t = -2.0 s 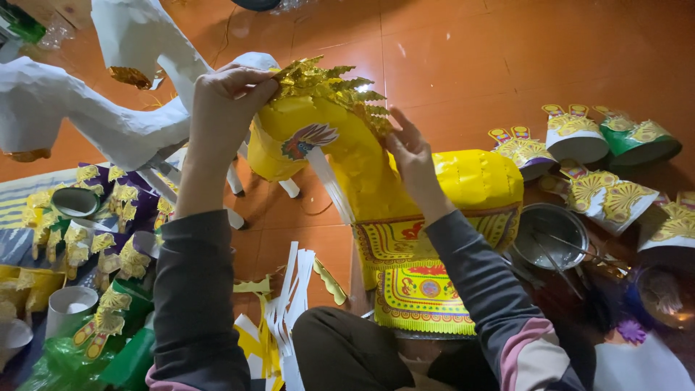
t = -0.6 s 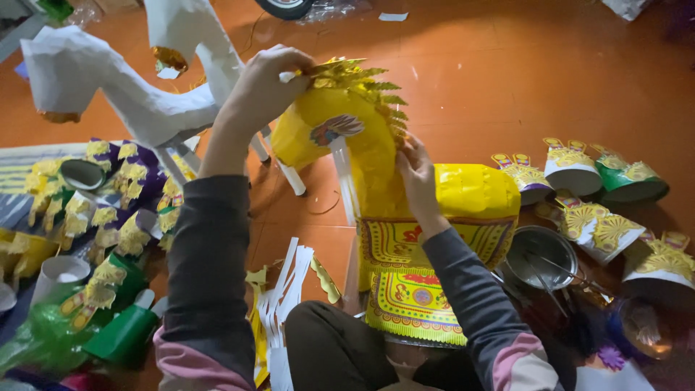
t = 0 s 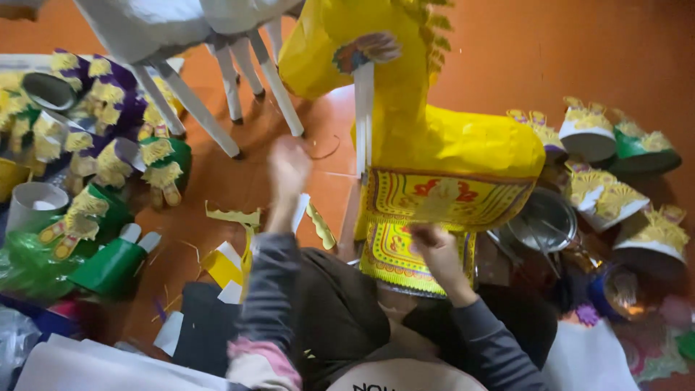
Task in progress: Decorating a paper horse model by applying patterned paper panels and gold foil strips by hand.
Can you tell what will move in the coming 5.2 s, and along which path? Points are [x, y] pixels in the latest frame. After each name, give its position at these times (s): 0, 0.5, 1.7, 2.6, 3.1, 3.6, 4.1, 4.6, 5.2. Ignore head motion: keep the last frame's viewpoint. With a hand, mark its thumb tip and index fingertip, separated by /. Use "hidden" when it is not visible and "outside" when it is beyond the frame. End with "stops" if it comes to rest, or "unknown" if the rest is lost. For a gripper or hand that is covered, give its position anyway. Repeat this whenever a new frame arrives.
yellow paper horse: [418, 136] [433, 138] [459, 176] [468, 162] [484, 161] stops
glue applicator stick: [546, 255] [546, 255] [546, 255] [561, 244] [570, 238] [599, 207] [651, 139] [629, 122] [552, 245]
left hand: [303, 142]/[298, 138] [373, 232]/[375, 214] [371, 241]/[363, 225] [365, 253]/[354, 248] [384, 293]/[372, 288] [381, 284]/[374, 279] [391, 284]/[386, 271] [391, 284]/[380, 271] [393, 292]/[375, 288]
right hand: [410, 239]/[410, 225] [340, 213]/[339, 189] [460, 219]/[481, 213] [540, 218]/[538, 214] [548, 254]/[546, 253] [576, 247]/[569, 235] [611, 201]/[575, 214] [607, 195]/[596, 179] [554, 243]/[552, 249]

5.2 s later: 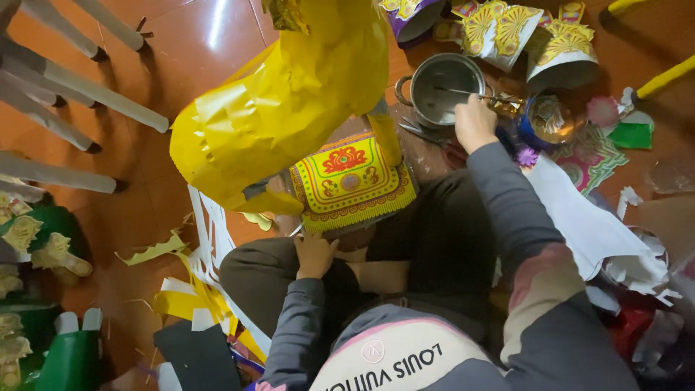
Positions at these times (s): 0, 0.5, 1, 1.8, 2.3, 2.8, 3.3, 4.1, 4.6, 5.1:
yellow paper horse: [304, 92] [304, 92] [293, 89] [303, 75] [296, 84] [309, 81] [309, 84] [311, 78] [308, 87] [305, 87]
gold foil mane: [285, 13] outside outside outside outside outside outside outside outside outside
glue applicator stick: [458, 114] [418, 129] [402, 147] [239, 190] [222, 203] [313, 158] [389, 146] [316, 152] [357, 142] [396, 140]
left hand: [339, 238]/[322, 243] [285, 230]/[281, 230] [299, 213]/[283, 195] [298, 207]/[282, 191] [295, 209]/[278, 192] [297, 204]/[284, 194] [303, 203]/[289, 198] [304, 206]/[288, 197] [305, 205]/[290, 198] [305, 207]/[292, 203]
right hand: [460, 111]/[462, 116] [422, 159]/[418, 154] [410, 176]/[402, 193] [284, 209]/[277, 210] [268, 216]/[267, 215] [349, 183]/[345, 171] [390, 150]/[392, 135] [333, 190]/[327, 187] [364, 182]/[364, 169] [389, 154]/[394, 153]

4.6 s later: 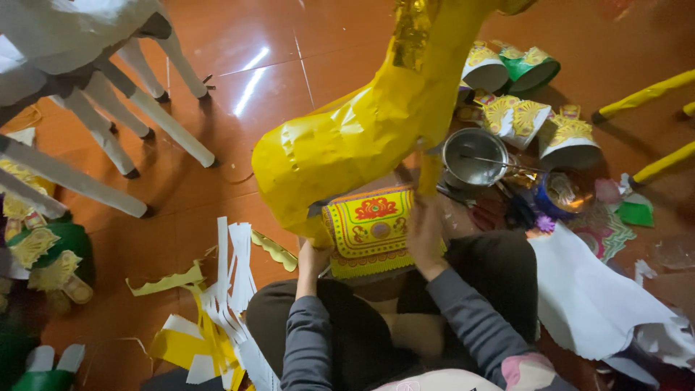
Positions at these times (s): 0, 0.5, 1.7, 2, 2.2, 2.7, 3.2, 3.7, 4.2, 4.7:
gold foil mane: [413, 33] [387, 40] hidden hidden hidden hidden hidden hidden hidden hidden
glue applicator stick: [418, 174] [451, 176] [472, 186] [429, 209] [398, 225] [397, 241] [405, 258] [389, 219] [409, 222] [486, 172]
stack of scalloped gold paper cutouts: [274, 250] [274, 250] [274, 250] [274, 250] [274, 250] [274, 250] [274, 250] [274, 250] [274, 246] [286, 259]
left hand: [338, 243]/[322, 237] [336, 247]/[321, 243] [359, 266]/[372, 242] [365, 275]/[370, 250] [368, 281]/[369, 254] [370, 274]/[362, 252] [369, 274]/[362, 252] [363, 275]/[362, 254] [283, 244]/[279, 246] [285, 247]/[272, 243]
right hand: [414, 215]/[414, 204] [442, 190]/[447, 189] [494, 198]/[484, 193] [473, 239]/[465, 230] [411, 232]/[405, 224] [409, 245]/[406, 247] [420, 259]/[417, 260] [402, 230]/[398, 224] [424, 227]/[418, 239] [504, 186]/[505, 183]

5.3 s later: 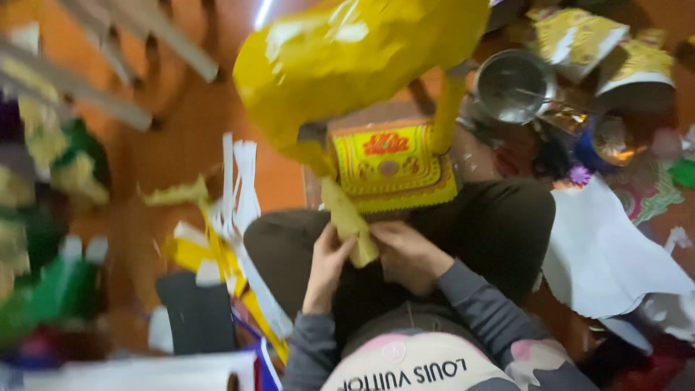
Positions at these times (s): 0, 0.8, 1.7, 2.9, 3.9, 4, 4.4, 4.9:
stack of scalloped gold paper cutouts: [347, 220] [320, 221] [340, 212] [272, 176] stops
single scalloped gold paper cutout: hidden [342, 218] [350, 203] [391, 162] [393, 171] [394, 170] [388, 161] [388, 161]
left hand: [353, 236]/[346, 220] [333, 229]/[327, 219] [347, 219]/[334, 204] [380, 167]/[385, 152] [392, 161]/[389, 161] [396, 154]/[392, 151] [375, 175]/[371, 168] [323, 190]/[325, 189]
right hand: [372, 230]/[366, 232] [348, 238]/[357, 241] [353, 223]/[367, 222] [388, 171]/[391, 165] [386, 211]/[382, 188] [385, 216]/[382, 193] [372, 209]/[367, 204] [371, 196]/[375, 198]

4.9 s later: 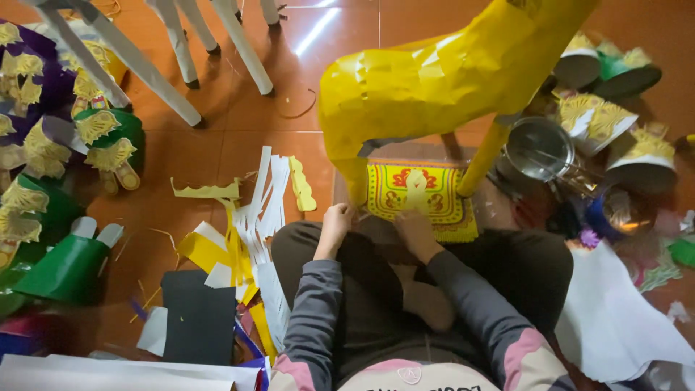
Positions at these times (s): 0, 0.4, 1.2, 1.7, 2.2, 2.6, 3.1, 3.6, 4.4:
patterned yellow saddle panel: [419, 201] [423, 240] [417, 166] [426, 141] [428, 135] [428, 136] [436, 137] [433, 138] [425, 137]
single scalloped gold paper cutout: [416, 191] [413, 238] [417, 171] [425, 148] [427, 143] [427, 143] [425, 154] [426, 154] [426, 145]
left hand: [354, 208]/[355, 207] [368, 206]/[357, 205] [327, 127]/[330, 130] [339, 111]/[336, 117] [343, 110]/[339, 115] [343, 112]/[335, 115] [473, 72]/[434, 44] [467, 68]/[436, 50] [364, 129]/[353, 104]
right hand: [399, 220]/[403, 223] [399, 274]/[392, 273] [505, 136]/[500, 137] [523, 99]/[523, 108] [523, 93]/[525, 104] [525, 93]/[528, 107] [520, 80]/[531, 75] [507, 91]/[586, 21] [498, 135]/[492, 103]

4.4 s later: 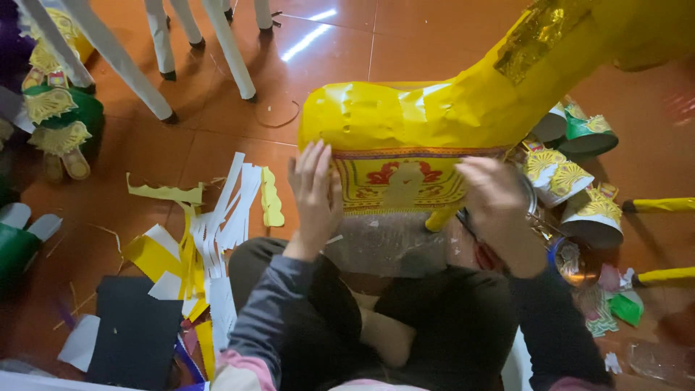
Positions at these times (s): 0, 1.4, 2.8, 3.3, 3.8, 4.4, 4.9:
yellow paper horse: [451, 125] [451, 125] [451, 125] [451, 125] [451, 125] [451, 125] [437, 129]
gold foil mane: [532, 38] [532, 38] [532, 38] [532, 38] [532, 38] [532, 38] outside
white paper fringe tassel: [244, 203] [244, 203] [244, 203] [235, 211] [241, 175] [440, 236] [611, 156]
left hand: [339, 170]/[331, 143] [419, 148]/[407, 101] [203, 156]/[199, 147] [246, 179]/[237, 179] [241, 167]/[238, 169] [450, 215]/[446, 208] [634, 134]/[629, 86]
right hand: [473, 199]/[471, 165] [519, 147]/[571, 116] [471, 252]/[472, 247] unknown

